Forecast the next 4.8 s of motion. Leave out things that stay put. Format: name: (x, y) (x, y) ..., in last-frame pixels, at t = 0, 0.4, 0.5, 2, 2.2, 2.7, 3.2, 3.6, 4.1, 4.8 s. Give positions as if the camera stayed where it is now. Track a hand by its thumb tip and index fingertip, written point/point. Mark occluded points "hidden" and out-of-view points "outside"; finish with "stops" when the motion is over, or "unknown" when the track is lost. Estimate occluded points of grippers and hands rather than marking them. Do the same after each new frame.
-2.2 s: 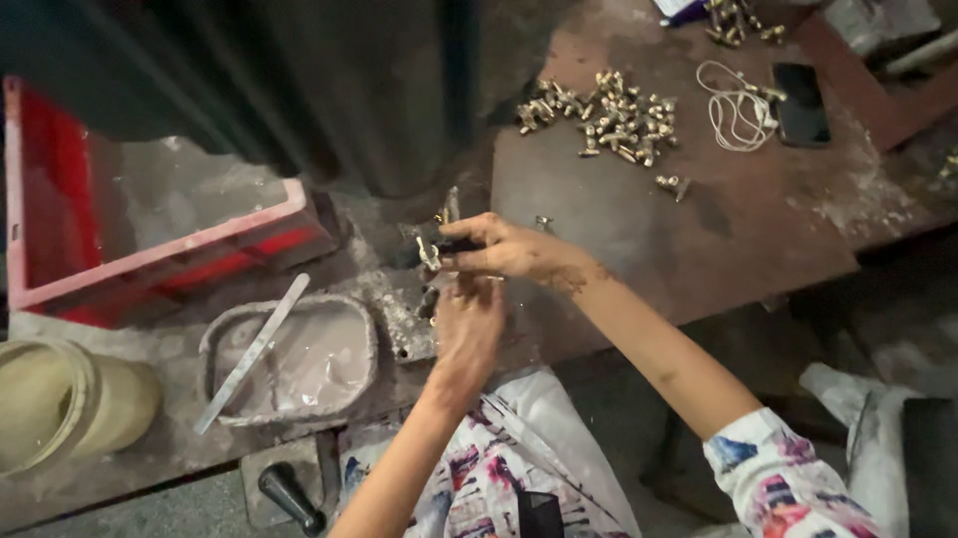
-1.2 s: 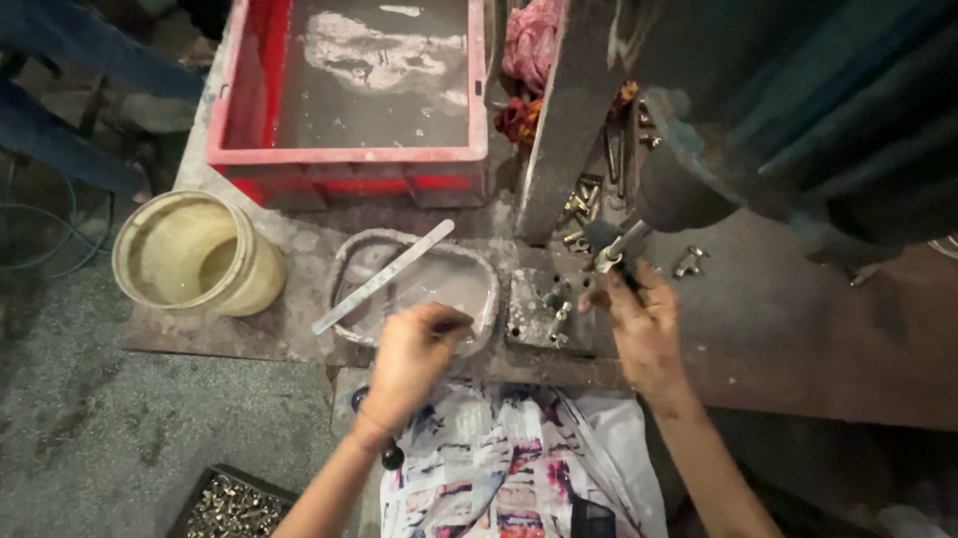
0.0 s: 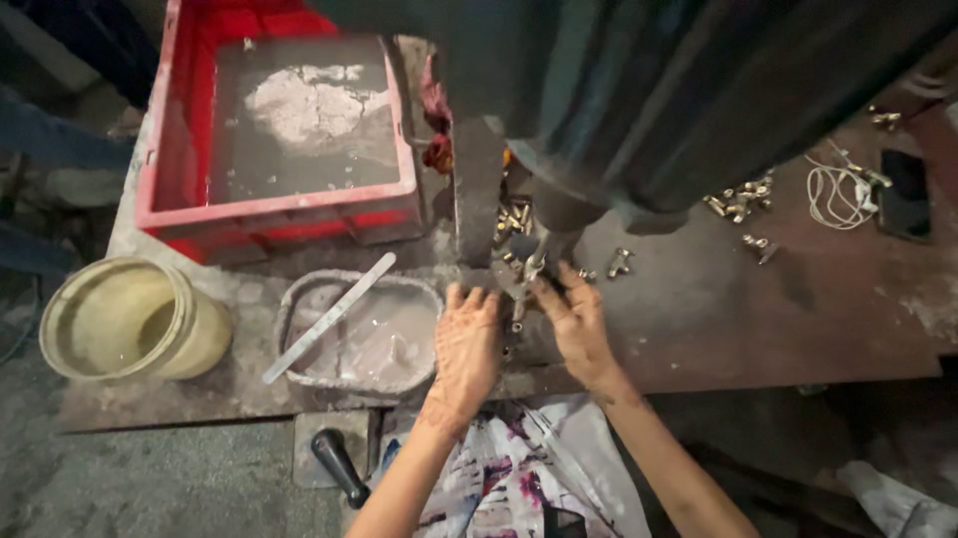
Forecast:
black holder block: (539, 266) (547, 270) (547, 266) (529, 309) (537, 286) (540, 273) (537, 267) (543, 256) (540, 274) (541, 266)
brass valve fitting: (518, 317) (518, 317) (518, 317) (510, 317) (527, 275) (528, 268) (528, 264) (532, 258) (525, 270) (532, 260)
left hand: (498, 319)/(499, 297) (477, 354)/(473, 332) (481, 365)/(474, 341) (506, 336)/(501, 306) (525, 299)/(522, 265) (491, 337)/(489, 283) (491, 346)/(499, 298) (493, 350)/(498, 303) (492, 346)/(498, 302) (475, 359)/(465, 333)
right hand: (536, 284)/(528, 269) (537, 278)/(526, 261) (538, 276)/(525, 263) (538, 329)/(537, 299) (537, 302)/(529, 285) (529, 279)/(523, 276) (537, 286)/(534, 281) (533, 285)/(522, 282) (539, 284)/(528, 277) (531, 283)/(523, 275)

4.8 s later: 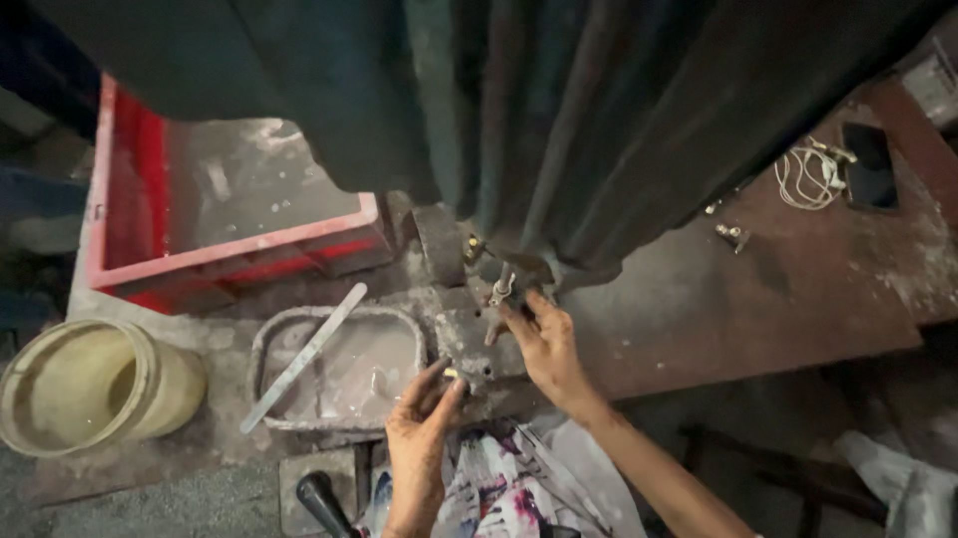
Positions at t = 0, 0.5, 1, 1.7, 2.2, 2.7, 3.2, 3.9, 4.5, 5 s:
black holder block: (512, 293) (515, 303) (515, 320) (543, 335) (533, 358) (570, 365) (540, 383) (484, 485) (572, 450) (777, 255)
brass valve fitting: (501, 288) (502, 301) (506, 319) (507, 327) (508, 361) (536, 393) (509, 386) hidden hidden hidden
left hand: (458, 392)/(446, 366) (455, 376)/(437, 345) (460, 354)/(475, 314) (459, 347)/(466, 319) (488, 383)/(491, 357) (495, 423)/(485, 393) (485, 458)/(511, 406) (424, 396)/(456, 435) (469, 441)/(502, 424) (481, 459)/(492, 449)
right hand: (504, 311)/(495, 304) (505, 316)/(497, 309) (518, 346)/(511, 335) (525, 346)/(549, 347) (524, 366)/(528, 355) (558, 398)/(552, 371) (535, 400)/(522, 394) (510, 517)/(492, 498) (596, 446)/(572, 439) (749, 252)/(774, 246)

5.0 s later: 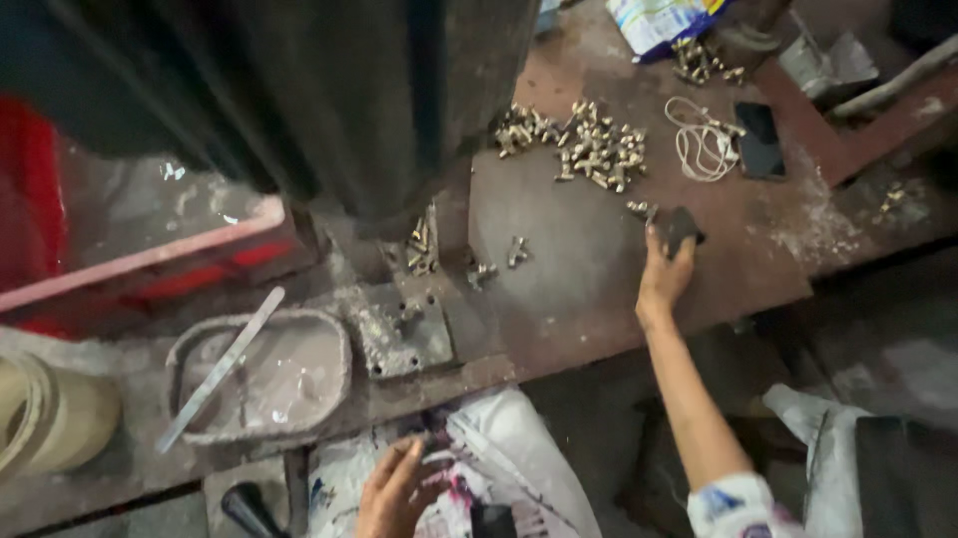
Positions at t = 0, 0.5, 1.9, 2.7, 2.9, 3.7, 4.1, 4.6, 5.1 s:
black holder block: (677, 229) (651, 146) hidden hidden hidden hidden (548, 223) hidden hidden
pile of brass fittings: (590, 143) (619, 192) (512, 297) (512, 274) (520, 290) (510, 285) (501, 297) (497, 289) (495, 286)
left hand: (412, 450)/(425, 439) (417, 485)/(423, 478) (564, 357)/(558, 294) (556, 343)/(547, 292) (549, 330)/(560, 295) (553, 348)/(545, 293) (540, 347)/(536, 306) (532, 348)/(529, 304) (540, 351)/(533, 309)
right hand: (651, 227)/(675, 221) (612, 138)/(647, 134) (559, 128)/(574, 115) (589, 121)/(608, 105) (535, 102)/(553, 84) (485, 207)/(504, 177) (535, 229)/(554, 213) (541, 181)/(557, 173) (519, 167)/(528, 153)

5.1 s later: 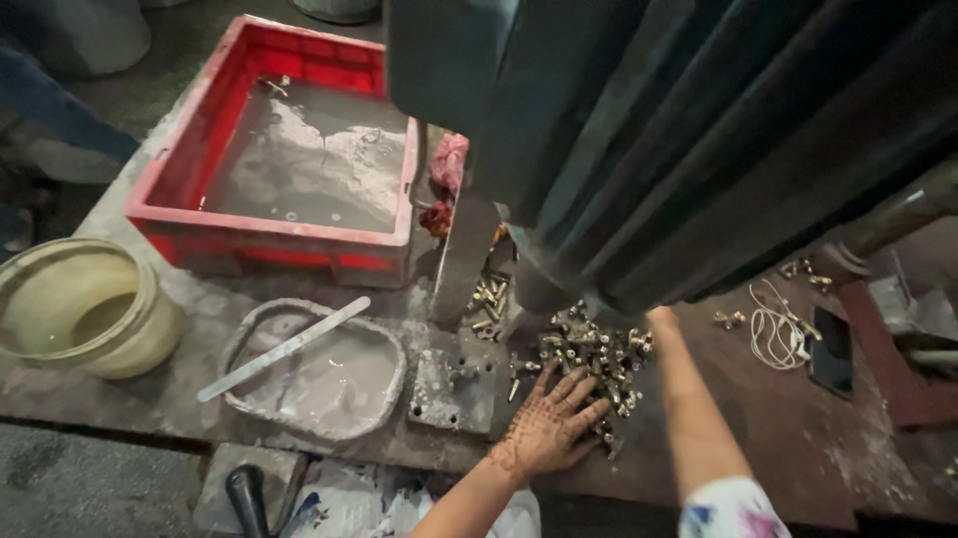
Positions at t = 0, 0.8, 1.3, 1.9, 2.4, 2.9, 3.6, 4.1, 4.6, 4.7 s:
black holder block: hidden hidden hidden hidden (585, 299) hidden hidden (607, 328) (550, 347) (543, 347)
pile of brass fittings: (596, 362) (597, 357) (596, 357) (592, 354) (578, 374) (593, 363) (589, 359) (578, 357) (593, 338) (593, 338)
left hand: (598, 442)/(607, 399) (599, 442)/(609, 400) (595, 441)/(606, 400) (591, 442)/(605, 403) (582, 444)/(579, 383) (563, 428)/(538, 358) (574, 435)/(548, 355) (524, 474)/(523, 436) (339, 452)/(339, 433) (269, 458)/(266, 444)
right hand: (625, 271)/(635, 262) (628, 252)/(624, 242) (630, 301)/(646, 283) (590, 261)/(604, 235) (571, 321)/(570, 304) (598, 275)/(609, 261) (588, 280)/(587, 266) (591, 345)/(612, 323) (532, 367)/(549, 350) (532, 367)/(549, 350)

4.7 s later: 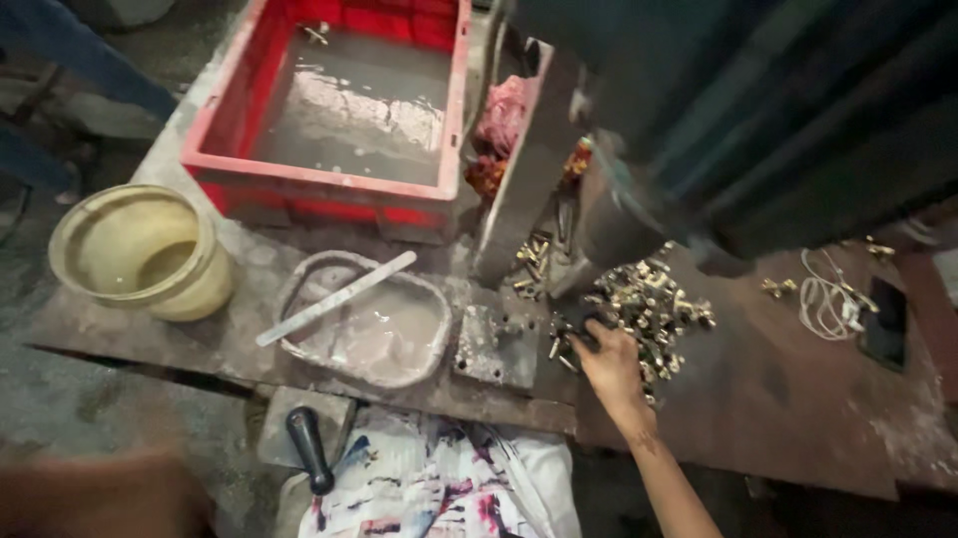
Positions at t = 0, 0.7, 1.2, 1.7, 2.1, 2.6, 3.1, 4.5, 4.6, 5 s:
black holder block: (585, 318) (609, 312) (632, 383) (549, 380) (491, 377) (503, 354) (583, 304) (591, 310) (577, 296) (585, 290)
brass valve fitting: hidden (583, 307) (629, 378) (548, 386) (500, 375) (484, 333) (568, 294) (574, 307) (567, 297) (575, 294)
left hand: (325, 418)/(321, 404) (501, 404)/(513, 381) (545, 408)/(563, 383) (412, 364)/(423, 350) (421, 345)/(431, 336) (463, 360)/(482, 329) (520, 345)/(524, 307) (604, 386)/(608, 362) (575, 412)/(586, 398) (567, 400)/(592, 363)
right hand: (574, 337)/(592, 322) (600, 327)/(608, 322) (634, 385)/(632, 371) (550, 399)/(538, 390) (515, 373)/(493, 375) (497, 369)/(500, 354) (561, 318)/(558, 312) (581, 319)/(572, 303) (580, 316)/(566, 304) (584, 311)/(564, 295)

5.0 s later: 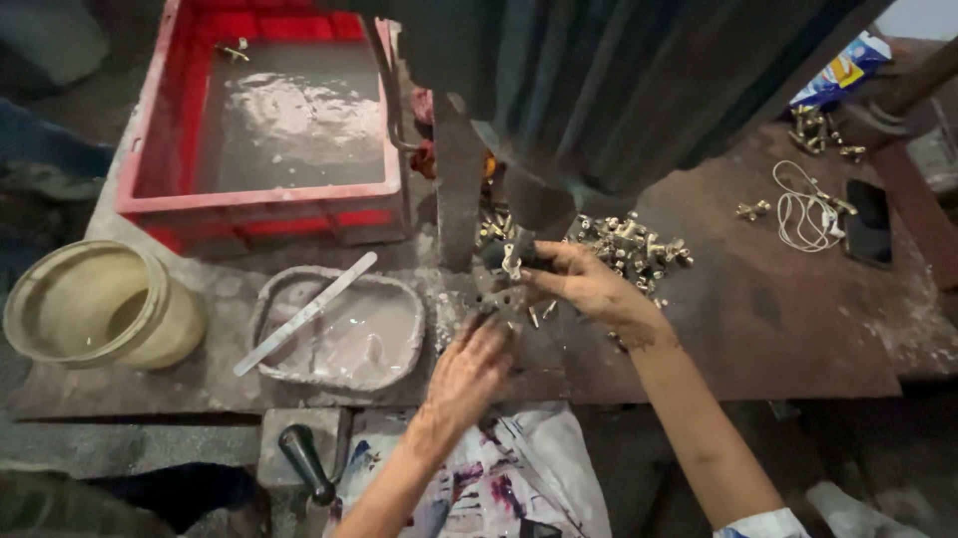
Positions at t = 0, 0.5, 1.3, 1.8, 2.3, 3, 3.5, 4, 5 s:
left hand: (520, 368)/(534, 327) (512, 332)/(519, 311) (390, 372)/(392, 356) (383, 348)/(383, 340) (433, 368)/(428, 355) (463, 319)/(464, 291) (442, 349)/(437, 326) (440, 358)/(432, 333) (446, 357)/(438, 331)
right hand: (523, 276)/(503, 265) (513, 275)/(496, 266) (509, 272)/(499, 260) (504, 270)/(493, 259) (502, 274)/(492, 265) (509, 278)/(501, 273) stops

